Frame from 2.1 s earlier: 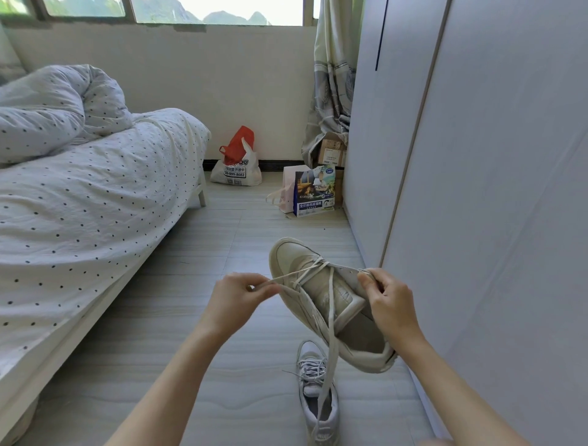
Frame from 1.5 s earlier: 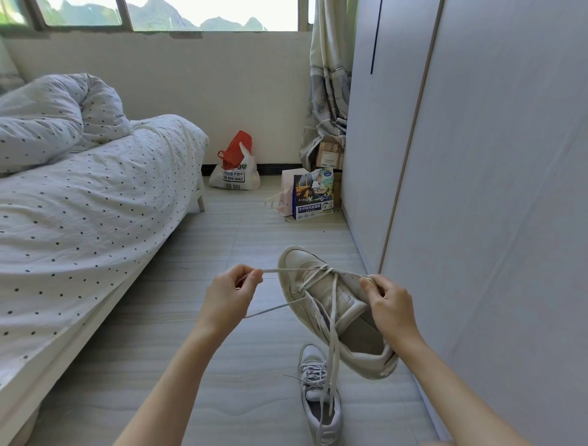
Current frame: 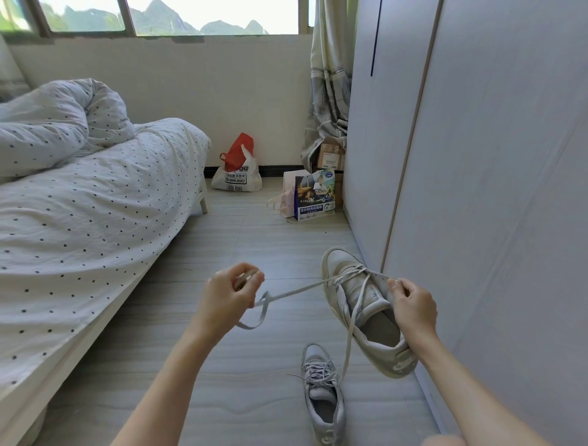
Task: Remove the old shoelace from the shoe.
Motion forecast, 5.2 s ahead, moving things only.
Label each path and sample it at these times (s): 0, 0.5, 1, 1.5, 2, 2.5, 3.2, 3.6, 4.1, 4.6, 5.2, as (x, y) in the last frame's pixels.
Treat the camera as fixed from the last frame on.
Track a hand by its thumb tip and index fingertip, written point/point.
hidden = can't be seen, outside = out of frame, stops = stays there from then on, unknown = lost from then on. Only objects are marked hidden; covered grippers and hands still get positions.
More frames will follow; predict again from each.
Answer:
beige sneaker: (367, 313) (319, 312) (310, 319) (320, 329) (322, 322) (311, 338) (328, 334) (314, 340) (331, 316) (313, 291) (321, 288)
flat beige shoelace: (303, 290) (312, 299) (290, 308) (292, 314) (285, 298) (272, 339) (289, 330) (274, 335) (290, 320) (287, 302) (294, 268)
left hand: (261, 274)/(265, 282) (299, 281)/(298, 275) (268, 275)/(279, 272) (295, 288)/(298, 269) (224, 251)/(231, 252) (288, 292)/(292, 296) (292, 301)/(292, 285) (279, 287)/(285, 291) (273, 280)/(280, 288) (285, 278)/(274, 280) (297, 273)/(297, 280)
right hand: (393, 279)/(399, 301) (338, 280)/(339, 292) (332, 281)/(331, 290) (334, 291)/(331, 295) (343, 286)/(343, 296) (325, 299)/(322, 300) (340, 297)/(340, 304) (325, 300)/(323, 301) (351, 285)/(351, 296) (345, 271)/(338, 269) (353, 264)/(345, 265)

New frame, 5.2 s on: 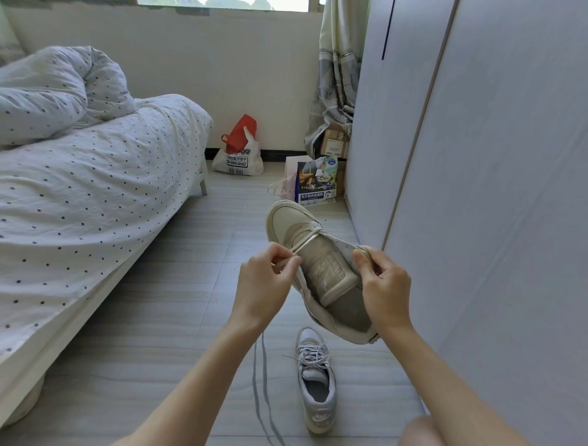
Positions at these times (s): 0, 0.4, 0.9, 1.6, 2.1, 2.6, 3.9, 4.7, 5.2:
beige sneaker: (322, 271) (329, 261) (309, 277) (323, 287) (329, 289) (334, 290) (330, 274) (345, 293) (321, 278)
flat beige shoelace: (296, 250) (324, 266) (299, 271) (317, 271) (318, 278) (316, 282) (315, 278) (312, 283) (296, 268)
left hand: (299, 255)/(298, 262) (361, 307)/(337, 320) (275, 255)/(276, 259) (283, 249)/(279, 238) (298, 256)/(303, 264) (285, 286)/(278, 284) (288, 264)/(283, 276) (280, 247)/(278, 261) (282, 267)/(280, 279)
right hand: (356, 249)/(347, 250) (366, 245)/(359, 259) (342, 255)/(335, 256) (360, 256)/(356, 272) (362, 259)/(359, 275) (365, 259)/(359, 270) (368, 250)/(361, 252) (375, 262)/(369, 274) (359, 252)/(352, 255)

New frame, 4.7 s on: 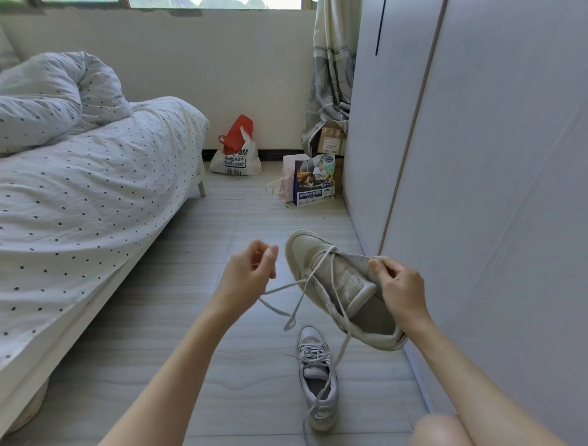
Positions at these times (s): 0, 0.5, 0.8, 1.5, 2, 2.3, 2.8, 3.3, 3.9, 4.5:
beige sneaker: (342, 291) (317, 276) (312, 282) (313, 273) (309, 269) (310, 266) (313, 271) (305, 279) (324, 286) (302, 309)
flat beige shoelace: (308, 281) (291, 267) (286, 277) (278, 277) (280, 278) (280, 279) (261, 284) (279, 275) (280, 288) (265, 313)
left hand: (275, 246)/(273, 261) (277, 266)/(276, 278) (270, 276)/(262, 284) (265, 252)/(272, 262) (285, 250)/(272, 267) (270, 261)/(267, 258) (265, 243)/(263, 261) (266, 252)/(262, 270) (272, 288)/(269, 285) (260, 243)/(269, 255)
right hand: (371, 259)/(366, 270) (353, 249)/(346, 252) (344, 253)/(339, 260) (353, 245)/(346, 259) (343, 248)/(336, 249) (344, 243)/(336, 244) (353, 241)/(344, 252) (332, 256)/(330, 254) (352, 253)/(350, 269) (318, 275)/(314, 275)

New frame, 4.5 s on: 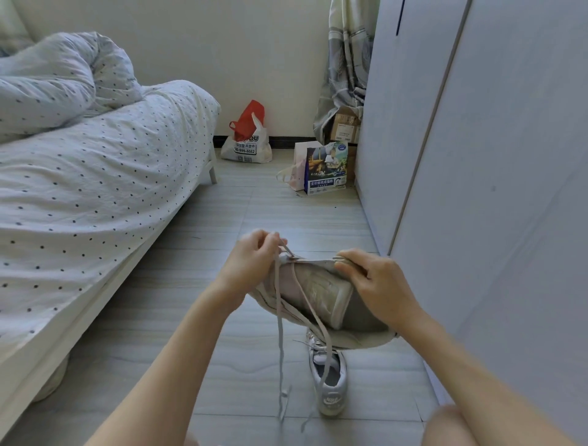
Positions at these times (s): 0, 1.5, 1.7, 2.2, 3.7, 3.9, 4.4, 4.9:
beige sneaker: (317, 296) (336, 329) (331, 332) (325, 334) (322, 312) (316, 300) (284, 310) (283, 326)
flat beige shoelace: (280, 299) (273, 319) (294, 353) (247, 293) (236, 345) (249, 341) (252, 368) (221, 359)
left hand: (276, 228)/(285, 241) (297, 272)/(302, 269) (307, 290)/(309, 294) (223, 213)/(236, 216) (247, 234)/(256, 239) (236, 246)/(245, 248) (259, 374)/(259, 360) (224, 388)/(229, 364)
right hand: (335, 262)/(330, 262) (344, 275)/(347, 284) (344, 275)/(344, 281) (344, 276)/(346, 285) (337, 265)/(337, 276) (332, 258)/(341, 277) (302, 295)/(302, 300) (302, 315)/(300, 320)

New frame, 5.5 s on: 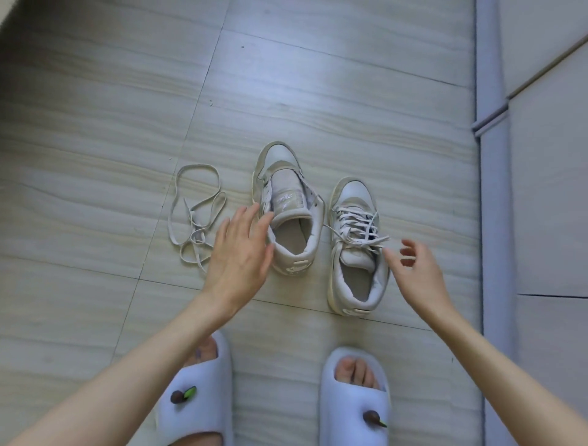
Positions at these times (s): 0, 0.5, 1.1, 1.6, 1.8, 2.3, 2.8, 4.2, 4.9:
beige sneaker: (287, 208) (286, 210) (292, 277) stops
beige sneaker: (356, 246) (354, 247) outside hidden hidden hidden outside outside outside
flat off-white shoelace: (356, 229) (356, 229) outside hidden hidden hidden hidden hidden hidden
left hand: (267, 247)/(262, 217) (289, 264)/(271, 267) unknown
right hand: (385, 247)/(399, 239) (382, 249)/(378, 255) outside unknown

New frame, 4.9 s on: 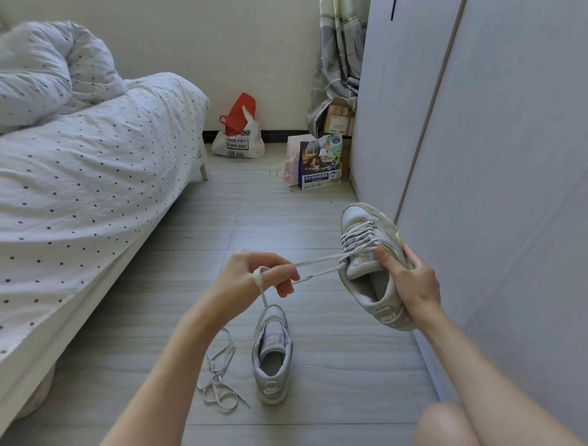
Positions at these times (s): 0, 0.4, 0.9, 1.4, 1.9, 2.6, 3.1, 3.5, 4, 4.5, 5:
beige sneaker: (377, 265) (382, 269) (364, 269) (322, 271) (327, 276) (325, 281) (329, 285) (328, 287) (343, 243) (347, 231) (332, 238)
flat off-white shoelace: (335, 256) (337, 254) (346, 264) (302, 308) (327, 299) (312, 306) (302, 301) (296, 288) (320, 232) (328, 215) (315, 230)
left hand: (293, 269)/(300, 283) (288, 255)/(297, 262) (288, 283)/(287, 286) (309, 263)/(314, 261) (328, 270)/(318, 276) (322, 270)/(314, 285) (309, 259)/(303, 294) (304, 240)/(303, 250) (297, 243)/(287, 243) (324, 261)/(314, 268) (305, 251)/(301, 254)
right hand: (378, 245)/(396, 238) (380, 253)/(402, 239) (366, 268)/(386, 238) (330, 280)/(341, 232) (333, 289)/(341, 238) (330, 293)/(338, 241) (336, 295)/(343, 246) (327, 296)/(334, 245) (359, 249)/(371, 220) (366, 238)/(379, 212) (354, 245)/(363, 217)

